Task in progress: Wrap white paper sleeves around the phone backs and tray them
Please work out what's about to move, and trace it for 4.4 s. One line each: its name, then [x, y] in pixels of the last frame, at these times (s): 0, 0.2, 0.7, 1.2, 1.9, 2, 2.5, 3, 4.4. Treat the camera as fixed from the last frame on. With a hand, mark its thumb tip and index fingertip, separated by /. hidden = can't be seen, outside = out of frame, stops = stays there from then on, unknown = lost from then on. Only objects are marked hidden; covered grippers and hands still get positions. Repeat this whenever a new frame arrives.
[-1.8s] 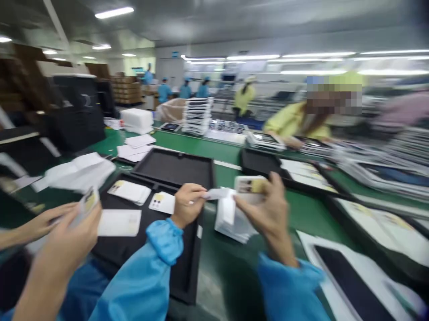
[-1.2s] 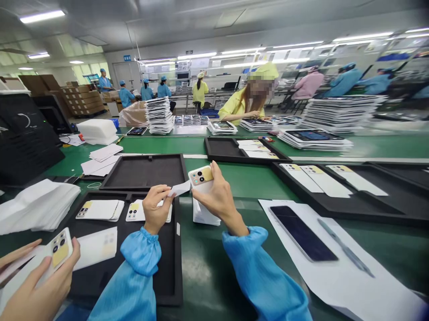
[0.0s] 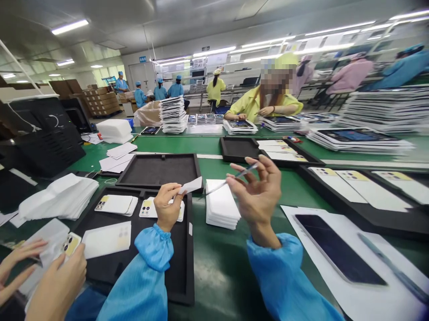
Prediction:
white phone back with yellow patch: [231, 179] [254, 176] [233, 177] [212, 181] [198, 190] [198, 192] [208, 166] [179, 185] [168, 186]
white paper sleeve: [190, 186] [194, 188] [197, 191] [195, 192] [193, 199] [193, 200] [197, 167] [166, 186] [166, 186]
left hand: [185, 190]/[185, 190] [188, 192]/[189, 191] [190, 195]/[193, 193] [193, 195]/[194, 191] [187, 190]/[184, 187] [184, 188]/[179, 182] [164, 181]/[157, 177] [177, 184]/[173, 178] [179, 185]/[172, 179]
right hand: [228, 179]/[258, 157] [264, 175]/[290, 159] [239, 173]/[269, 159] [206, 182]/[233, 166] [211, 179]/[214, 176] [213, 178]/[215, 177] [247, 165]/[247, 170] [205, 181]/[206, 182] [198, 185]/[194, 184]

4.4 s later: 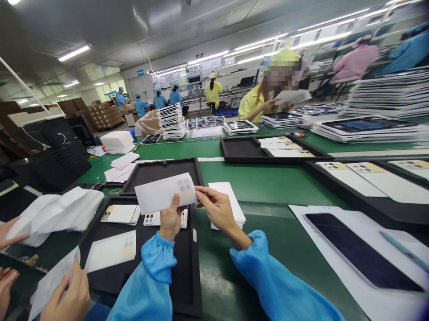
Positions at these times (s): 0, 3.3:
white phone back with yellow patch: [168, 193] [110, 249]
white paper sleeve: [166, 193] [108, 249]
left hand: [178, 192]/[172, 186] [207, 231]/[202, 236]
right hand: [196, 191]/[193, 190] [208, 199]/[203, 199]

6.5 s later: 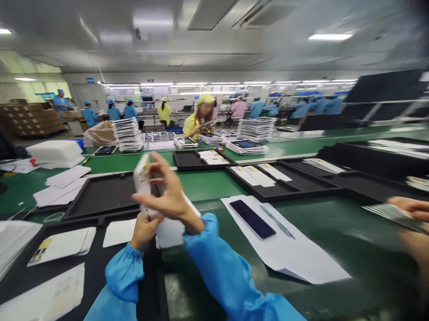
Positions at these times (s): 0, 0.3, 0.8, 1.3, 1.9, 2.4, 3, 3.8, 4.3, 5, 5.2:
white phone back with yellow patch: [143, 183] [188, 191] [175, 206] [167, 221] [191, 183] [182, 186] [176, 188] [156, 204] [164, 180] [139, 198] [141, 197]
white paper sleeve: hidden [153, 205] [144, 203] [147, 204] [148, 204] [154, 207] [156, 207] [152, 214] [152, 182] [129, 202] [130, 201]
right hand: [131, 198]/[148, 153] [186, 191]/[200, 159] [175, 201]/[176, 168] [161, 214]/[158, 184] [194, 181]/[202, 164] [183, 184]/[198, 165] [171, 189]/[194, 164] [162, 201]/[162, 192] [179, 180]/[181, 181] [163, 188]/[163, 187] [166, 186]/[169, 185]

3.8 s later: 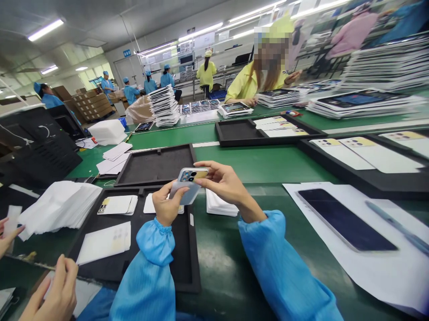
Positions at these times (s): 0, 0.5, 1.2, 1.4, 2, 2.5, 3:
white phone back with yellow patch: [188, 183] [199, 156] [170, 175] [172, 174] [165, 178] [162, 178] [166, 179]
white paper sleeve: [184, 192] [184, 158] [160, 177] [161, 177] [161, 179] [158, 179] [164, 179]
left hand: [186, 187]/[180, 181] [168, 178]/[155, 172] [164, 177]/[167, 171] [166, 176]/[168, 171] [172, 179]/[170, 171] [170, 179]/[167, 172] [177, 181]/[172, 175]
right hand: [194, 180]/[195, 170] [218, 156]/[222, 158] [197, 166]/[197, 164] [200, 164]/[205, 162] [190, 172]/[193, 170] [184, 178]/[190, 165] [182, 179]/[187, 170]

